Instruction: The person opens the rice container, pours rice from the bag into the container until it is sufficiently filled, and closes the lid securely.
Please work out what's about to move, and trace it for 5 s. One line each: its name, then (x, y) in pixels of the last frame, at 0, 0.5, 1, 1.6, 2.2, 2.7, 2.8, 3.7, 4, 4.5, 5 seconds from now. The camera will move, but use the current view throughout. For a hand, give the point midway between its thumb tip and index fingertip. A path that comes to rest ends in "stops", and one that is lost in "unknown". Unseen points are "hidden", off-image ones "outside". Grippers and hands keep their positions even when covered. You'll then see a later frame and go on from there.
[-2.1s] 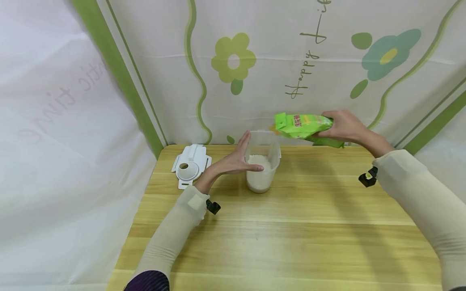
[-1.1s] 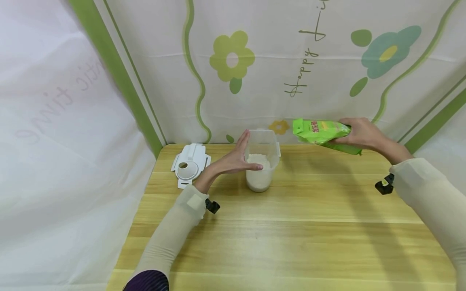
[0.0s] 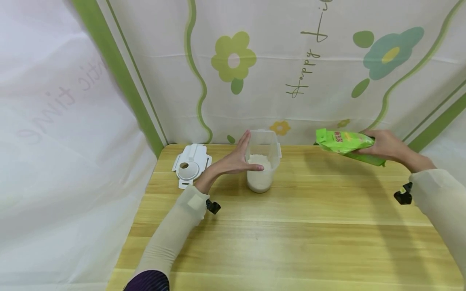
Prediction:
green rice bag: (349, 144) (355, 149) (361, 155) (363, 161) (365, 165) (364, 165) (363, 165) (356, 169) (355, 170) (356, 174) (356, 174)
right hand: (358, 146) (367, 154) (373, 158) (377, 162) (377, 170) (373, 171) (372, 170) (367, 166) (365, 167) (362, 163) (353, 155)

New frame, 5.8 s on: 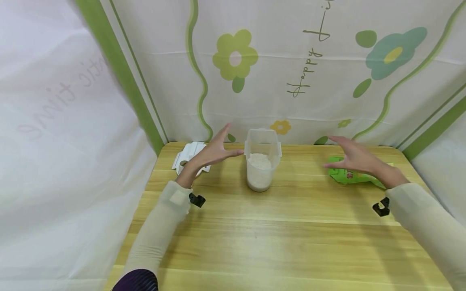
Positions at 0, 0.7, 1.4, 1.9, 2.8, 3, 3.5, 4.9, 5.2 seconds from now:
white container lid with spout: (189, 157) (189, 157) (189, 157) (189, 157) (189, 157) (189, 157) (192, 163) (198, 161) (200, 156)
left hand: (236, 135) (214, 136) (193, 137) (190, 142) (192, 147) (193, 148) (194, 148) (196, 145) (197, 141)
right hand: (329, 151) (309, 152) (288, 157) (280, 159) (273, 158) (270, 160) stops

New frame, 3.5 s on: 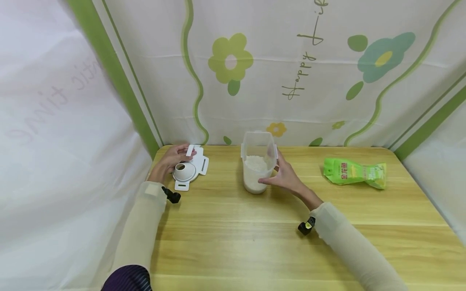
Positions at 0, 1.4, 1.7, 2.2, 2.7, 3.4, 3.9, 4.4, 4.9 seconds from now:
white container lid with spout: (189, 166) (195, 163) (197, 158) (204, 151) (213, 143) (236, 141) (250, 142) (257, 146) (262, 149)
left hand: (190, 151) (192, 148) (193, 143) (199, 134) (210, 124) (235, 122) (250, 124) (258, 127) (266, 135)

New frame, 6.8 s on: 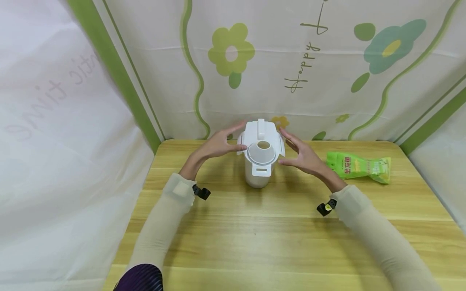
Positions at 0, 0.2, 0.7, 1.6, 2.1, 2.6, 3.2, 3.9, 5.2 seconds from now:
left hand: (246, 134) (245, 140) (245, 143) (249, 143) (250, 143) (251, 143) (251, 143) (251, 143) (264, 148)
right hand: (280, 146) (278, 147) (277, 148) (281, 146) (281, 148) (281, 149) (279, 151) (278, 150) (265, 124)

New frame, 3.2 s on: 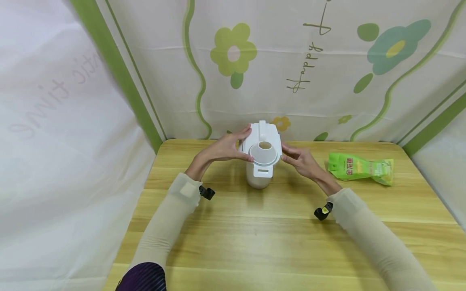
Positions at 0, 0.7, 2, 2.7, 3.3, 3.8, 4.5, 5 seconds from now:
clear plastic rice container: (258, 180) (258, 180) (259, 180) (257, 177) (255, 168) stops
left hand: (252, 144) (252, 144) (265, 148) (260, 148) (246, 142) (237, 138) (248, 139) (246, 139)
right hand: (281, 152) (280, 150) (267, 124) (272, 127) (280, 132) (282, 143) (282, 133) (284, 137)

